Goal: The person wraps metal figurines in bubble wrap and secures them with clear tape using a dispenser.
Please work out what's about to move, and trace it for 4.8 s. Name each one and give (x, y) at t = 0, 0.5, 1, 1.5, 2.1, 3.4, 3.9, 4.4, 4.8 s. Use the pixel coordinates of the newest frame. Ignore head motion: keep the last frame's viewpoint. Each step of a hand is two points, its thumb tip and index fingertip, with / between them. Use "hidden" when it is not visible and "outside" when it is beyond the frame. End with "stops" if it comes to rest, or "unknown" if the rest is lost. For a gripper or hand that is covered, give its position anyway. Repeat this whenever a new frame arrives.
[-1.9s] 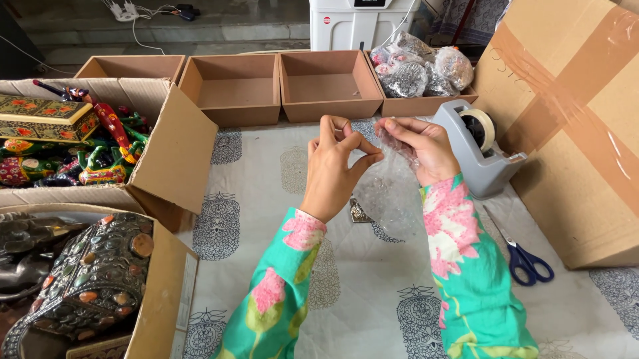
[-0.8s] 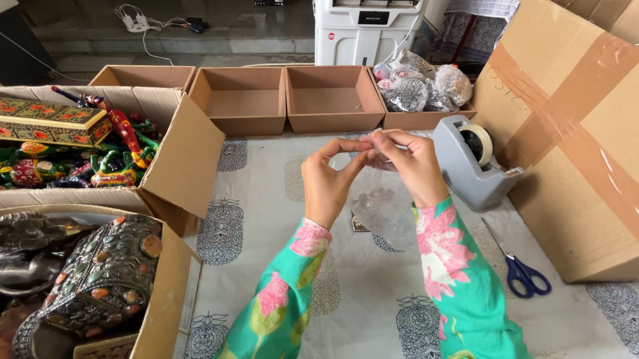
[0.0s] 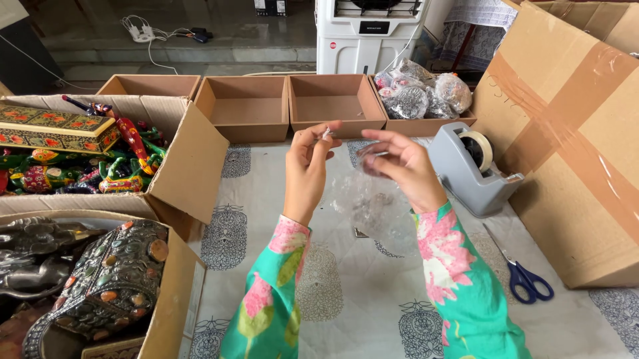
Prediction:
clear bubble wrap sheet: (367, 194) (378, 190) (373, 190) (373, 191) (371, 191) (384, 207) (378, 204) (375, 177) (376, 207)
left hand: (329, 136)/(337, 126) (364, 163)/(352, 129) (351, 149)/(343, 139) (346, 151)/(340, 154) (344, 152)/(332, 152) (386, 175)/(361, 171) (365, 160)/(359, 162) (342, 147)/(333, 152) (376, 179)/(374, 174)
right hand: (369, 162)/(362, 138) (388, 141)/(383, 125) (385, 158)/(377, 151) (391, 167)/(386, 141) (399, 151)/(390, 154) (380, 152)/(376, 152) (381, 150)/(374, 150) (408, 138)/(408, 137) (403, 130)/(394, 134)

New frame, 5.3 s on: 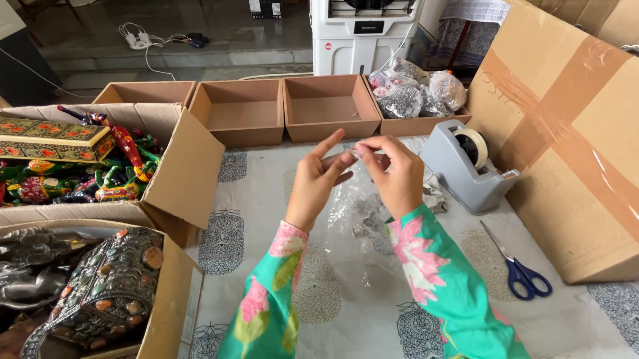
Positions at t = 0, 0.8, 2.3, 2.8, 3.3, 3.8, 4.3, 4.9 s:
clear bubble wrap sheet: (359, 224) (361, 217) (361, 217) (361, 217) (361, 217) (373, 201) (378, 192) (358, 205)
left hand: (343, 154)/(340, 130) (350, 155)/(348, 143) (322, 178)/(313, 159) (321, 176)/(306, 159) (310, 197)/(308, 161) (351, 187)/(329, 115) (324, 169)/(322, 158) (330, 156)/(330, 134)

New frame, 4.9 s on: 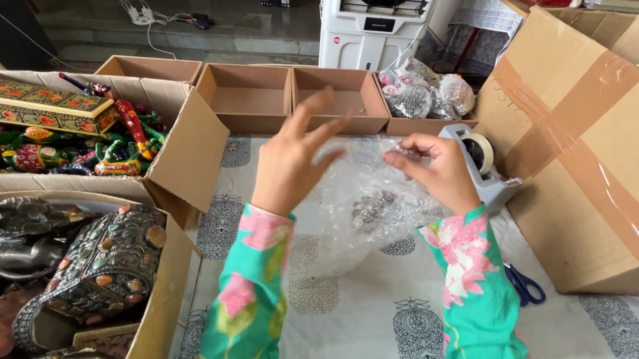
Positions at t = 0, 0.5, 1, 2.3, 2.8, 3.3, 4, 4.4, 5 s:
clear bubble wrap sheet: (364, 204) (364, 200) (363, 195) (360, 200) (360, 197) (361, 191) (349, 206) (364, 204) (360, 216)
left hand: (346, 153)/(348, 128) (346, 160)/(361, 141) (338, 139)/(340, 135) (343, 133)/(342, 138) (343, 130)/(341, 133) (334, 132)/(334, 135) (280, 119)/(283, 120) (321, 124)/(330, 119) (358, 144)/(363, 139)
right hand: (388, 160)/(395, 159) (375, 175)/(384, 165) (375, 175)/(379, 164) (360, 168)/(362, 162) (365, 166)/(354, 156) (362, 168)/(350, 157) (346, 192)/(346, 185) (377, 150)/(377, 137) (365, 154)/(371, 153)

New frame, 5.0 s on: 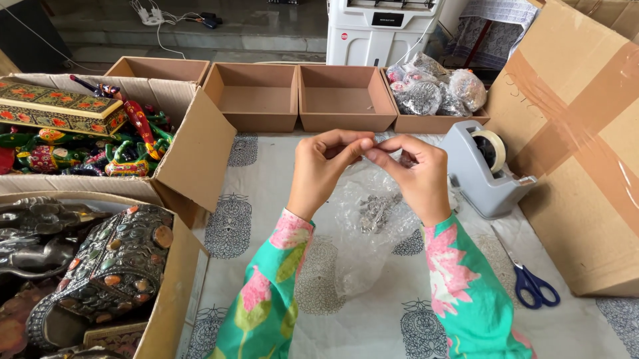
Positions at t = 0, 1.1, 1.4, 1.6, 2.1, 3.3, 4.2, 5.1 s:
clear bubble wrap sheet: (367, 214) (376, 207) (380, 208) (377, 209) (377, 209) (370, 196) (377, 190) (385, 203)
left hand: (364, 141)/(369, 136) (365, 157)/(338, 155) (355, 148)/(332, 151) (351, 145)/(325, 149) (350, 149)/(328, 151) (365, 155)/(359, 148) (333, 138)/(333, 137) (363, 155)/(361, 157)
right hand: (372, 151)/(378, 150) (387, 151)/(384, 147) (397, 142)/(392, 141) (398, 140)/(393, 138) (378, 162)/(382, 136) (389, 147)/(395, 151) (399, 144)/(405, 150) (384, 167)/(380, 136)

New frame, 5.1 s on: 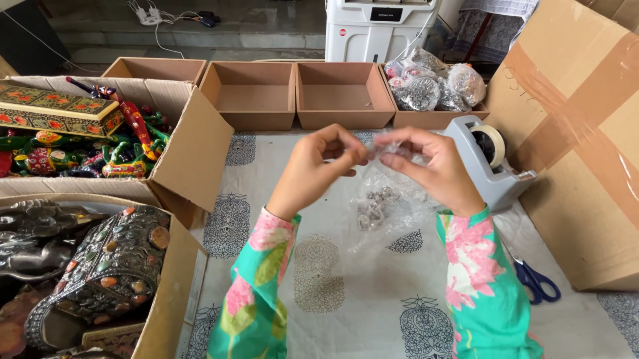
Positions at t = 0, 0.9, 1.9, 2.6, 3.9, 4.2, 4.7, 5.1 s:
clear bubble wrap sheet: (384, 199) (375, 210) (372, 215) stops
crumpled scrap of clear tape: hidden hidden (355, 149) (357, 160) (364, 157) (365, 151) (385, 141) (371, 145)
left hand: (362, 152)/(360, 153) (361, 144)/(360, 148) (344, 137)/(346, 137) (362, 163)/(342, 108) (370, 161)/(359, 152) (364, 155)/(357, 147) (379, 156)/(385, 123) (370, 147)/(369, 139)
right hand: (383, 163)/(379, 131) (373, 155)/(378, 149) (365, 158)/(364, 150) (369, 159)/(362, 152) (382, 155)/(367, 147) (384, 149)/(369, 145) (391, 140)/(392, 135) (382, 145)/(373, 145)

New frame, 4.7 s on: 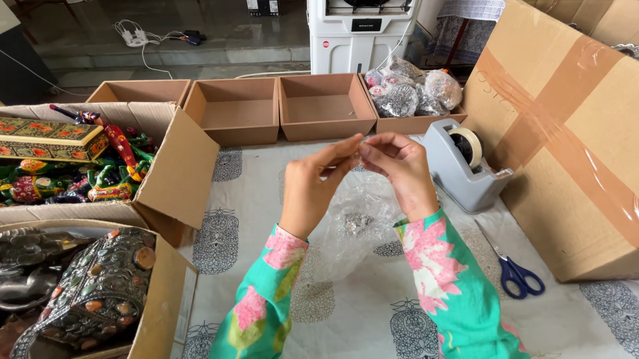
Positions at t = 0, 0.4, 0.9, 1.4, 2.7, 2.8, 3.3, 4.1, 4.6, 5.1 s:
clear bubble wrap sheet: (351, 221) (351, 221) (351, 221) (351, 221) (371, 218) (371, 220) (340, 208) (333, 236) (321, 236) (320, 234)
small ornate silver figurine: (356, 221) (356, 221) (356, 221) (356, 221) (356, 221) (356, 221) (356, 221) (356, 221) (395, 204) (387, 209)
crumpled scrap of clear tape: (359, 150) (347, 155) (337, 150) (348, 151) hidden hidden hidden hidden hidden hidden
left hand: (354, 165)/(357, 134) (345, 157)/(344, 149) (332, 152)/(324, 155) (334, 152)/(318, 128) (365, 236)/(370, 182) (351, 221)/(365, 186) (260, 170)/(260, 158) (319, 274)/(294, 223) (302, 254)/(301, 240) (299, 249)/(295, 246)
right hand: (366, 149)/(368, 144) (358, 153)/(350, 154) (352, 156)/(342, 150) (342, 168)/(347, 143) unknown

